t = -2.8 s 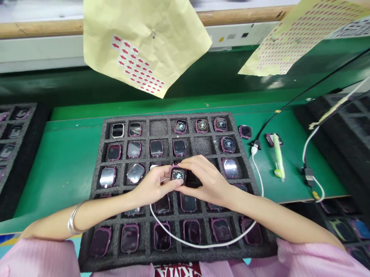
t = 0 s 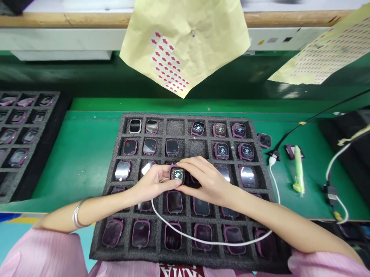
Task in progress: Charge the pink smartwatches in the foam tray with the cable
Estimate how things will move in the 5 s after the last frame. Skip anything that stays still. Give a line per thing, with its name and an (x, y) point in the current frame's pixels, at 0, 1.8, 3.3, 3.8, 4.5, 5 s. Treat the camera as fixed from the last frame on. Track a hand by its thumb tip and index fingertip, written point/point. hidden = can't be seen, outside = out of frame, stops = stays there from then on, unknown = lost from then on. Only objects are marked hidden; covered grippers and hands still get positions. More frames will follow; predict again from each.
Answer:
black charging dock with white cable: (172, 178) hidden hidden hidden (151, 178) (143, 180)
pink smartwatch: (177, 175) (196, 147) stops
pink smartwatch: (172, 147) (167, 163) (166, 171) (166, 171) (171, 149) (171, 146)
pink smartwatch: (150, 146) (150, 146) (150, 146) (150, 146) (150, 146) (151, 174)
left hand: (184, 182)/(183, 178) (172, 176)/(170, 171) (172, 176)/(175, 175) (172, 176)/(173, 175) (156, 191)/(157, 184) (153, 187)/(157, 174)

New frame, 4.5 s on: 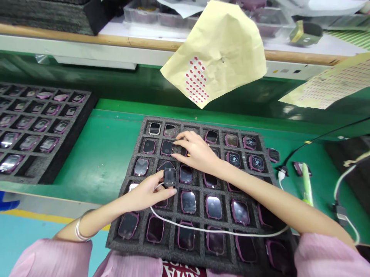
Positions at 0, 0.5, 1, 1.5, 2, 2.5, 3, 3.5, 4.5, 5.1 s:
black charging dock with white cable: (169, 178) (163, 179) hidden hidden hidden (155, 177) (155, 173) (151, 178) hidden hidden
pink smartwatch: (167, 147) (169, 174) (165, 176) (166, 177) (166, 176) (168, 144) stops
pink smartwatch: (149, 145) (149, 145) (149, 145) (149, 145) (149, 145) (149, 145) (147, 144) (156, 177) (154, 178) (148, 184)
left hand: (175, 190)/(174, 184) (174, 186)/(175, 175) (174, 179)/(175, 175) (172, 181)/(173, 177) (172, 182)/(173, 177) (162, 188)/(165, 179) (162, 184)/(162, 178) (162, 186)/(163, 174) (161, 182)/(163, 176) (155, 193)/(156, 193)
right hand: (174, 155)/(175, 146) (171, 178)/(169, 165) (167, 183)/(165, 169) (167, 185)/(166, 170) (167, 184)/(166, 170) (161, 150)/(161, 139) (145, 152)/(151, 142) (160, 185)/(152, 170) (158, 184)/(150, 169) (158, 188)/(149, 175)

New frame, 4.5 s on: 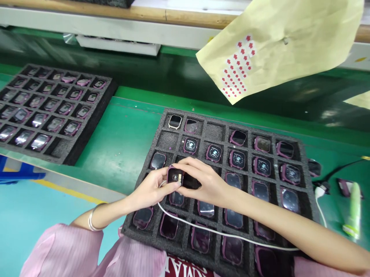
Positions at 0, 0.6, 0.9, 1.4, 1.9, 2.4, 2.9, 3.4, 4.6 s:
black charging dock with white cable: hidden hidden hidden hidden (176, 179) (153, 175) hidden hidden hidden
pink smartwatch: (175, 177) (171, 185) (175, 176) (176, 176) (169, 141) stops
pink smartwatch: (157, 161) (157, 161) (157, 161) (157, 161) (157, 161) (158, 159) (171, 178) stops
left hand: (182, 182)/(182, 176) (176, 194)/(175, 193) (181, 187)/(183, 176) (181, 184)/(181, 176) (183, 198)/(180, 188) (163, 187)/(163, 178) unknown
right hand: (178, 184)/(171, 167) (180, 190)/(171, 175) (178, 192)/(170, 167) (177, 185)/(172, 167) (167, 150)/(165, 138) (160, 164)/(162, 156) (174, 188)/(165, 172) (172, 184)/(165, 167) (170, 186)/(166, 169)

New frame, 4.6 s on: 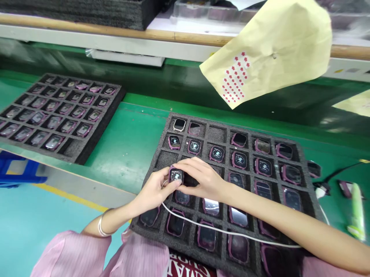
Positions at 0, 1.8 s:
right hand: (177, 184)/(173, 167) (201, 174)/(203, 164)

